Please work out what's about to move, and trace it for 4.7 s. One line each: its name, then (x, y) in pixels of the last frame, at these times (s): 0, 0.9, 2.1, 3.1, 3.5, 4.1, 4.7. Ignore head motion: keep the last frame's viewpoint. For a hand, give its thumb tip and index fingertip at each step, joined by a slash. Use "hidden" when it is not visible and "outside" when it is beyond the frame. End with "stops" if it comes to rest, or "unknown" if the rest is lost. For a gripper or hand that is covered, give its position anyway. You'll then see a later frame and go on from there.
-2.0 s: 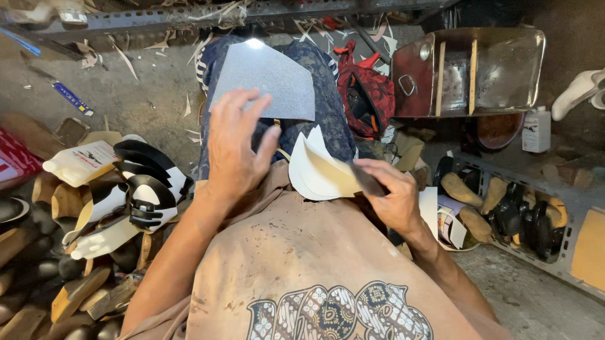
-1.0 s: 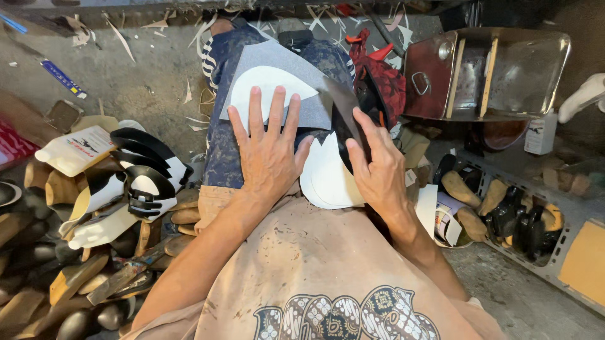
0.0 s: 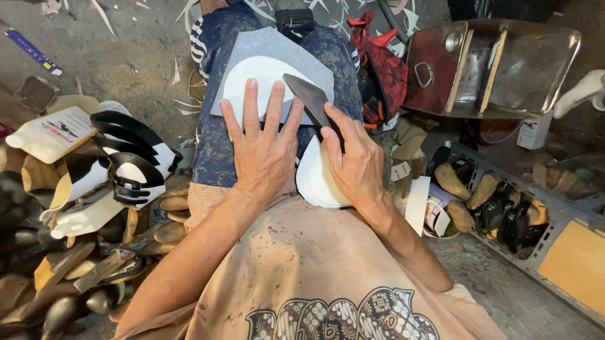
flat steel skiving knife: (314, 102) (305, 93) (311, 98) (311, 99) (300, 80) (313, 97) (310, 90)
white crescent-shaped shoe piece: (263, 78) (261, 78) (264, 80) (269, 79) (265, 79) (278, 81) (282, 88)
left hand: (290, 120)/(299, 95) (288, 121)/(299, 96) (289, 126)/(306, 104) (292, 127)/(306, 103) (293, 129)/(304, 105) (291, 124)/(308, 102) (296, 130)/(312, 108)
right hand: (324, 128)/(324, 105) (320, 119)/(316, 96) (321, 126)/(320, 101) (321, 126)/(320, 99) (317, 108)/(313, 84) (322, 126)/(323, 100) (321, 120)/(319, 93)

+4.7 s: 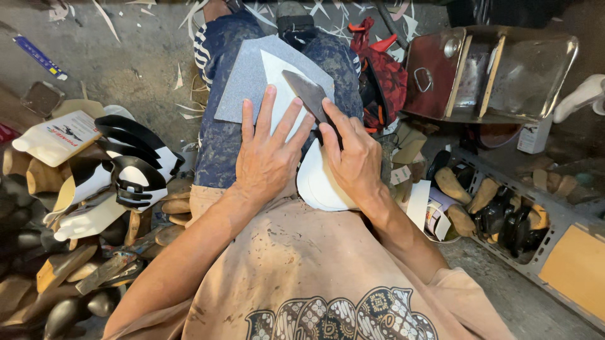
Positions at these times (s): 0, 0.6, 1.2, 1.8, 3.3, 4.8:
flat steel skiving knife: (311, 96) (297, 84) (305, 33) (376, 82) (322, 112) (312, 102)
white crescent-shaped shoe piece: (284, 94) (282, 95) (291, 95) (270, 89) (264, 79) (271, 81)
left hand: (298, 135)/(313, 114) (297, 134)/(310, 115) (294, 135)/(310, 121) (313, 135)/(319, 106) (290, 131)/(303, 108) (293, 136)/(309, 115)
right hand: (321, 125)/(320, 99) (315, 111)/(310, 87) (324, 67)/(325, 37) (386, 112)/(395, 83) (336, 137)/(332, 114) (326, 129)/(322, 105)

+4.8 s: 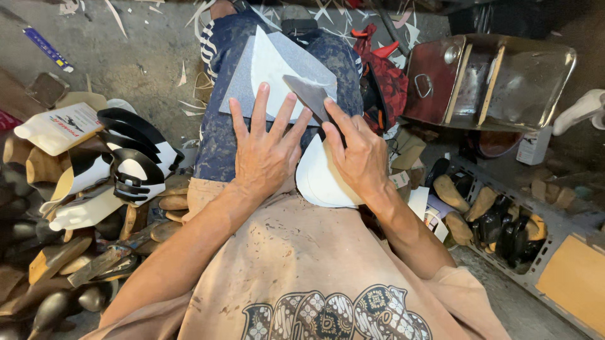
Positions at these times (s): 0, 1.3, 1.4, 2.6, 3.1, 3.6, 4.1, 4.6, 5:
flat steel skiving knife: (313, 98) (304, 91) (307, 94) (397, 97) (398, 105) (390, 109) (389, 109) (402, 114) (399, 120)
white crescent-shaped shoe piece: (274, 76) (298, 98) (297, 100) outside outside outside outside hidden hidden
white crescent-shaped shoe piece: (325, 178) (325, 178) (325, 178) (325, 178) (325, 178) (325, 178) (325, 178) (339, 181) (333, 183)
left hand: (293, 131)/(310, 110) (296, 139)/(313, 117) (294, 140)/(314, 116) outside outside outside outside (327, 202)/(353, 178) (332, 197)/(348, 183)
right hand: (326, 125)/(323, 101) (319, 121)/(316, 96) (321, 124)/(319, 99) (403, 120)/(401, 108) (401, 131)/(397, 121) (394, 133)/(393, 121) (393, 134)/(391, 121) (393, 140)/(399, 124) (389, 148)/(395, 131)

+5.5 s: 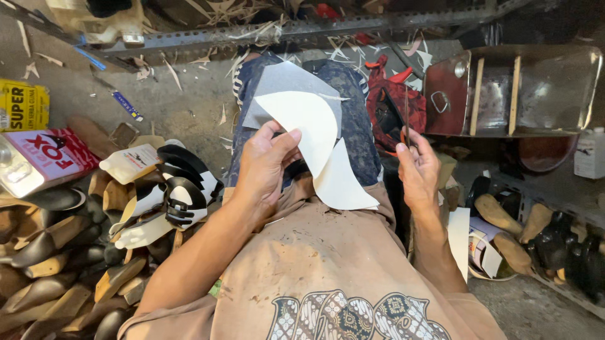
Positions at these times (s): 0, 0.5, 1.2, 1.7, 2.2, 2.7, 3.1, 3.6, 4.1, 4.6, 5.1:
flat steel skiving knife: (406, 121) (380, 97) (336, 119) (333, 116) (323, 108) (318, 94) (326, 102) (314, 63) (323, 105) (324, 95) (325, 62)
white crescent-shaped shoe piece: (304, 118) (287, 103) (287, 96) (287, 95) (286, 94) (285, 92) (286, 90) (290, 92) (283, 96) (283, 94) (290, 94)
left hand: (300, 133)/(294, 122) (327, 164)/(331, 153) (316, 139)/(318, 109) (313, 137)/(317, 110) (314, 135)/(315, 109) (312, 135)/(318, 108) (309, 133)/(319, 107) (312, 135)/(317, 113) (309, 135)/(317, 109) (310, 136)/(316, 108) (311, 138)/(315, 115)
right hand: (400, 147)/(404, 131) (379, 129)/(379, 110) (346, 142)/(345, 121) (342, 138)/(340, 119) (334, 130)/(330, 111) (331, 118)/(327, 98) (340, 126)/(335, 107) (326, 86)/(320, 65) (336, 129)/(333, 110) (338, 118)/(334, 96) (336, 88)/(331, 66)

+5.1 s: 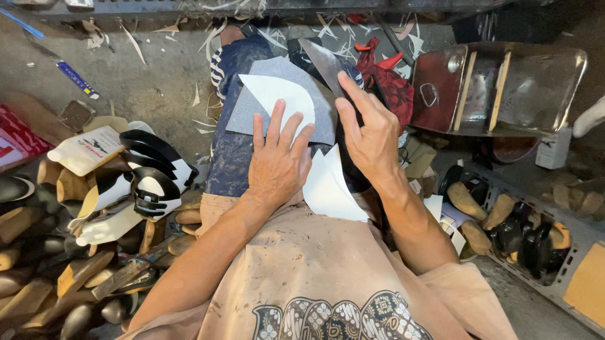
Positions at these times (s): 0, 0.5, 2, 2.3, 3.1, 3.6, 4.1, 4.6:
flat steel skiving knife: (328, 68) (308, 103) (298, 93) (289, 87) (381, 93) (337, 128) (325, 123) (325, 122)
white crescent-shaped shoe piece: (284, 98) (281, 99) (290, 108) (291, 109) (276, 93) (269, 93) stops
right hand: (339, 100)/(335, 73) (320, 129)/(318, 108) (315, 120)/(310, 99) (308, 113)/(300, 93) (390, 121)/(398, 96) (353, 151)/(348, 130) (342, 146)/(337, 126) (343, 145)/(337, 125)

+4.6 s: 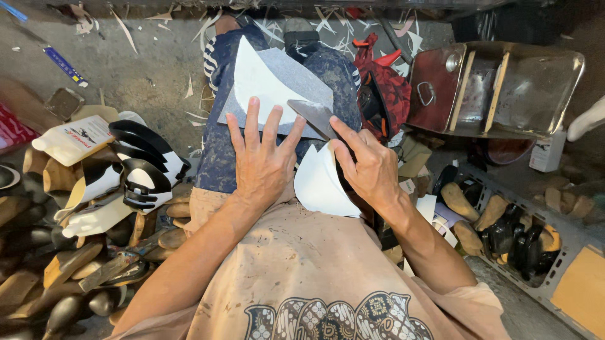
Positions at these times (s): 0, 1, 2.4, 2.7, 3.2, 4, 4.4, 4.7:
flat steel skiving knife: (318, 118) (297, 106) (296, 103) (281, 93) (305, 47) (413, 108) (406, 116) (401, 125)
white crescent-shaped shoe piece: (263, 88) (267, 93) (284, 109) (286, 107) (287, 102) hidden hidden hidden
left hand: (290, 136)/(302, 118) (287, 140)/(302, 121) (291, 150)/(306, 126) (292, 146)/(303, 126) (296, 144)/(308, 120) (334, 41)/(371, 23) (306, 205)/(335, 184) (319, 213)/(332, 200)
right hand: (336, 142)/(330, 122) (314, 131)/(308, 109) (313, 128)/(309, 106) (299, 119)/(293, 97) (319, 81)/(317, 51) (416, 136)/(416, 119) (408, 145)/(409, 128) (404, 156)/(403, 138)

